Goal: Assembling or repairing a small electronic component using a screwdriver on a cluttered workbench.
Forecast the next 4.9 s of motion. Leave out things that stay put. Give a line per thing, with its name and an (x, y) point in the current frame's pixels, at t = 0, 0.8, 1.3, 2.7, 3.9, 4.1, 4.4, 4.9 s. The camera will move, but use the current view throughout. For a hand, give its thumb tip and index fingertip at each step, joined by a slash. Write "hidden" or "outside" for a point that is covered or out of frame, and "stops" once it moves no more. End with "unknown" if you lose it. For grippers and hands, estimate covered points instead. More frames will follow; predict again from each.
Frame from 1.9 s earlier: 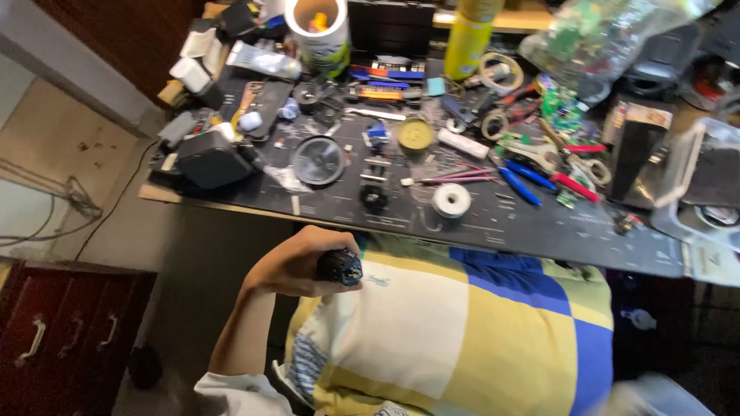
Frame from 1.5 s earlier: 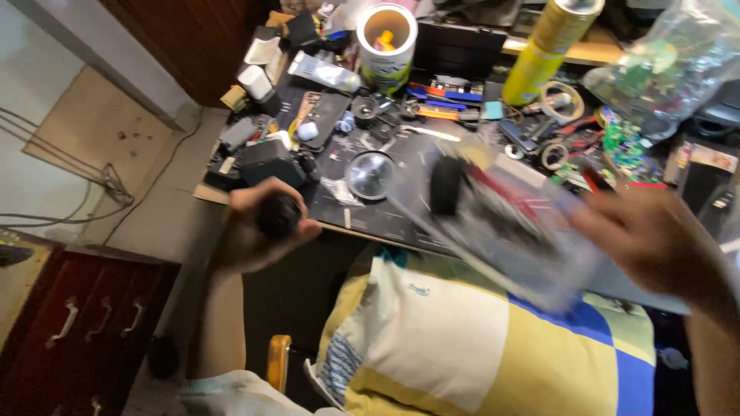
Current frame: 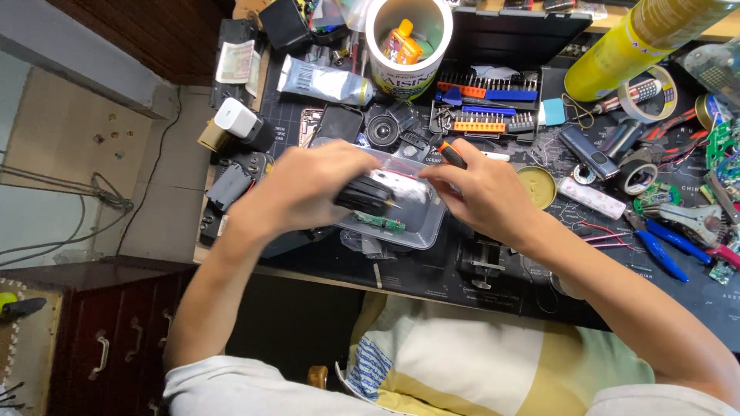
black trimmer motor body: (363, 195) (364, 223) (266, 206) (261, 256) (362, 213) (313, 202) (290, 207) (277, 175)
orange and black screwdriver: (452, 155) (395, 161) (382, 172) (376, 153) (471, 94) (491, 95) (541, 119) (478, 179)
black and white patterned casing: (400, 186) (356, 178) (320, 172) (311, 216) (382, 195) (350, 178) (331, 176) (342, 147)
small clear bag of screws: hidden hidden hidden (363, 181) (424, 154) (441, 148) (484, 171) (492, 165)
left hand: (346, 207)/(368, 176) (332, 197)/(362, 195) (292, 197)/(284, 180) (277, 229)/(272, 228) (330, 192)/(361, 183) (322, 190)/(320, 175) (307, 191)/(298, 183) (321, 161)/(297, 150)
right hand: (435, 179)/(425, 175) (415, 179)/(414, 188) (410, 178)/(424, 197) (377, 177)/(391, 176) (452, 131)/(443, 141) (468, 138)/(459, 147) (508, 163)/(502, 172) (461, 203)/(462, 193)

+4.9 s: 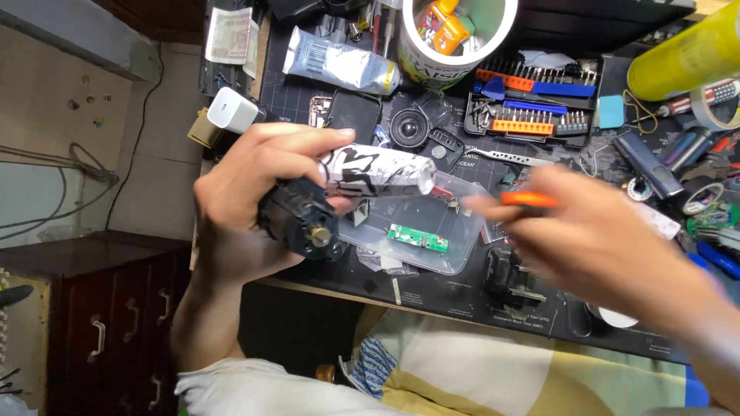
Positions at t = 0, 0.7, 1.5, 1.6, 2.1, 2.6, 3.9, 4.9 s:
black trimmer motor body: (299, 220) (300, 230) (278, 215) (284, 215) (333, 248) (394, 242) (376, 347) (416, 345)
orange and black screwdriver: (530, 200) (449, 152) (484, 196) (485, 195) (427, 177) (420, 172) (416, 180) (548, 187)
black and white patterned casing: (377, 172) (385, 188) (369, 196) (370, 199) (396, 229) (411, 213) (411, 207) (411, 207)
smartwatch with pink strap: (444, 194) (435, 220) (429, 235) (430, 234) (443, 242) stops
left hand: (355, 199)/(325, 186) (356, 211)/(325, 195) (336, 216)/(310, 194) (339, 218)/(315, 196) (350, 232)/(356, 217) (380, 203)/(392, 212) (401, 395)/(413, 310) (486, 375)/(446, 319)
right hand: (507, 227)/(507, 214) (436, 210)/(447, 186) (466, 239)/(476, 231) (467, 229)/(474, 218) (450, 190)/(454, 198) (450, 187)/(443, 187) (450, 200)/(449, 197) (523, 255)/(523, 245)

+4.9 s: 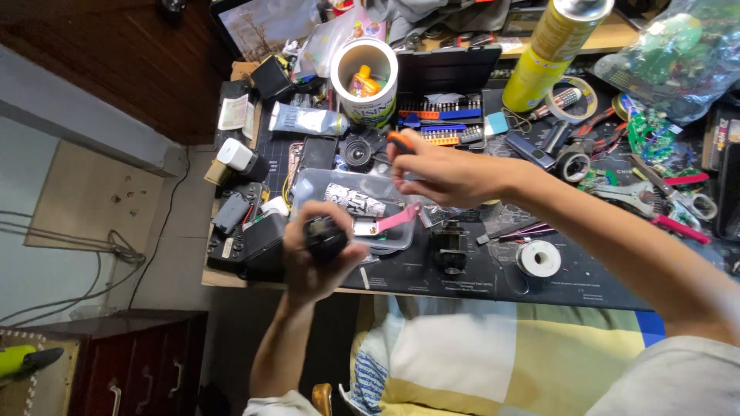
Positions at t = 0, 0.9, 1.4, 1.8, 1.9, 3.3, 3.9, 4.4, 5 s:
black trimmer motor body: (324, 237) (558, 195) (530, 170) (494, 153) (491, 155) (476, 155) (480, 150) (484, 160) (481, 158)
orange and black screwdriver: (401, 143) (585, 129) (600, 123) (616, 137) (627, 162) (614, 124) (613, 134) (636, 135) (621, 134)
left hand: (367, 248)/(347, 227) (567, 175)/(582, 176) (562, 158)/(556, 158) (536, 163)/(512, 151) (531, 168)/(506, 154) (514, 148)/(491, 133) (524, 156)/(489, 134) (517, 161)/(500, 146) (508, 160)/(490, 144)
right hand: (399, 189)/(402, 186) (562, 164)/(552, 176) (579, 157)/(556, 142) (572, 167)/(567, 132) (593, 186)/(573, 169) (543, 144)/(539, 143) (552, 150)/(561, 125) (575, 160)/(590, 129) (569, 163)/(584, 132)

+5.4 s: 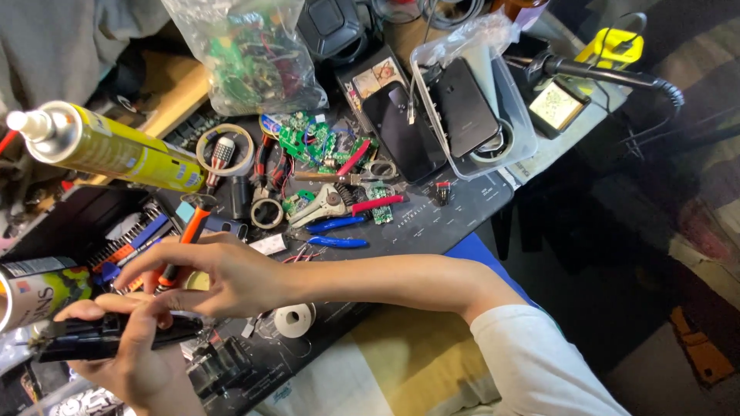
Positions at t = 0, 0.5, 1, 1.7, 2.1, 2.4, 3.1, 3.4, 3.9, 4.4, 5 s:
black trimmer motor body: (98, 339) (94, 342) (106, 352) (110, 349) (115, 345) (115, 348) (110, 349) (103, 355) (88, 364) (82, 385) (114, 380)
orange and black screwdriver: (185, 245) (161, 256) (153, 267) (164, 276) (170, 263) (173, 263) (171, 265) (166, 267) (147, 273) (126, 282) (52, 317)
left hand: (147, 308)/(98, 314) (137, 313)/(99, 318) (154, 321)/(117, 324) (158, 317)/(129, 321) (159, 315)/(127, 321) (165, 313)/(133, 319) (161, 317)/(133, 321) (154, 320)/(129, 324) (131, 327)/(120, 336) (95, 378)/(111, 349) (27, 397)/(107, 290)
right hand: (157, 313)/(125, 285) (157, 295)/(129, 202) (144, 321)/(138, 220) (150, 327)/(157, 233) (151, 322)/(165, 224) (149, 328)/(168, 221) (152, 318)/(168, 219) (147, 318)/(162, 219) (144, 306)/(141, 229) (125, 307)/(116, 236) (56, 350)/(46, 266)

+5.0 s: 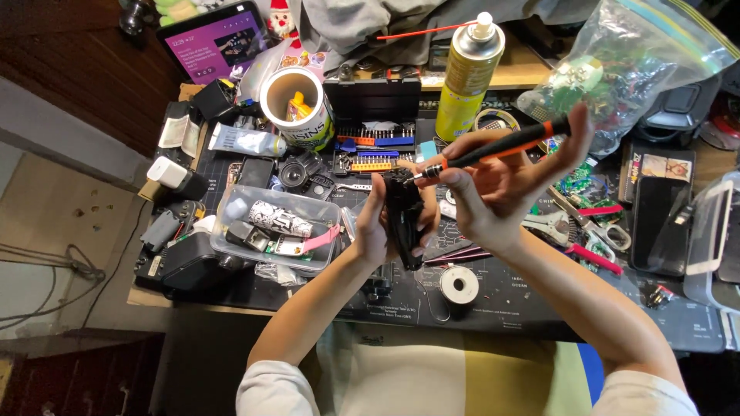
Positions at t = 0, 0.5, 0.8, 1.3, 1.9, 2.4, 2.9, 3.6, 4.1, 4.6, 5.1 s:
black trimmer motor body: (402, 214) (417, 211) (421, 216) (409, 200) (413, 208) (428, 204) (430, 206) (423, 202) (385, 175) (378, 188) (375, 186)
orange and black screwdriver: (503, 146) (545, 150) (545, 157) (549, 157) (541, 146) (527, 164) (516, 169) (495, 160) (473, 164) (455, 178) (456, 177)
left hand: (374, 178)/(442, 155) (411, 229)/(434, 198) (433, 245)/(443, 202) (406, 200)/(418, 178) (409, 190)/(415, 171) (445, 211)/(438, 154) (449, 215)/(441, 157) (422, 188)/(436, 158) (401, 185)/(389, 149) (402, 184)/(387, 162) (395, 184)/(387, 168)
right hand: (451, 166)/(580, 115) (500, 169)/(643, 117) (501, 175)/(647, 117) (501, 180)/(651, 115) (494, 158)/(634, 104) (484, 165)/(605, 147) (458, 179)/(535, 140) (481, 172)/(549, 147) (454, 175)/(473, 162) (448, 181)/(450, 170) (445, 183)/(443, 172)

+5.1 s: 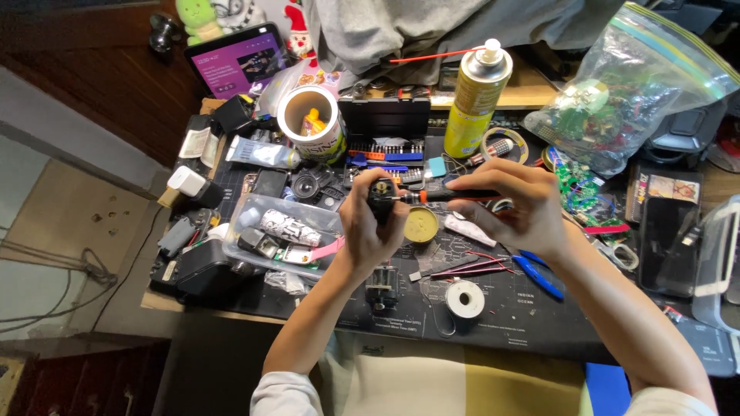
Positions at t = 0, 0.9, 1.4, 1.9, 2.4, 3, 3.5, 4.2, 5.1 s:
black trimmer motor body: (383, 200) (369, 201) (372, 203) (342, 195) (359, 197) (378, 198) (372, 200) (363, 196) (324, 198)
orange and black screwdriver: (460, 194) (460, 203) (459, 206) (438, 206) (444, 205) (442, 203) (456, 204) (451, 203) (442, 201)
left hand: (402, 198)/(394, 183) (385, 202)/(376, 185) (386, 194)/(369, 185) (367, 192)/(360, 182) (380, 193)/(369, 186) (393, 198)/(382, 185) (387, 196)/(366, 189) (374, 195)/(362, 181) (312, 186)/(298, 180)
right hand: (450, 199)/(448, 189) (467, 220)/(461, 198) (467, 223)/(461, 205) (449, 223)/(441, 196) (456, 221)/(447, 198) (455, 221)/(447, 194) (466, 224)/(460, 199) (467, 219)/(458, 199) (453, 216)/(449, 194)

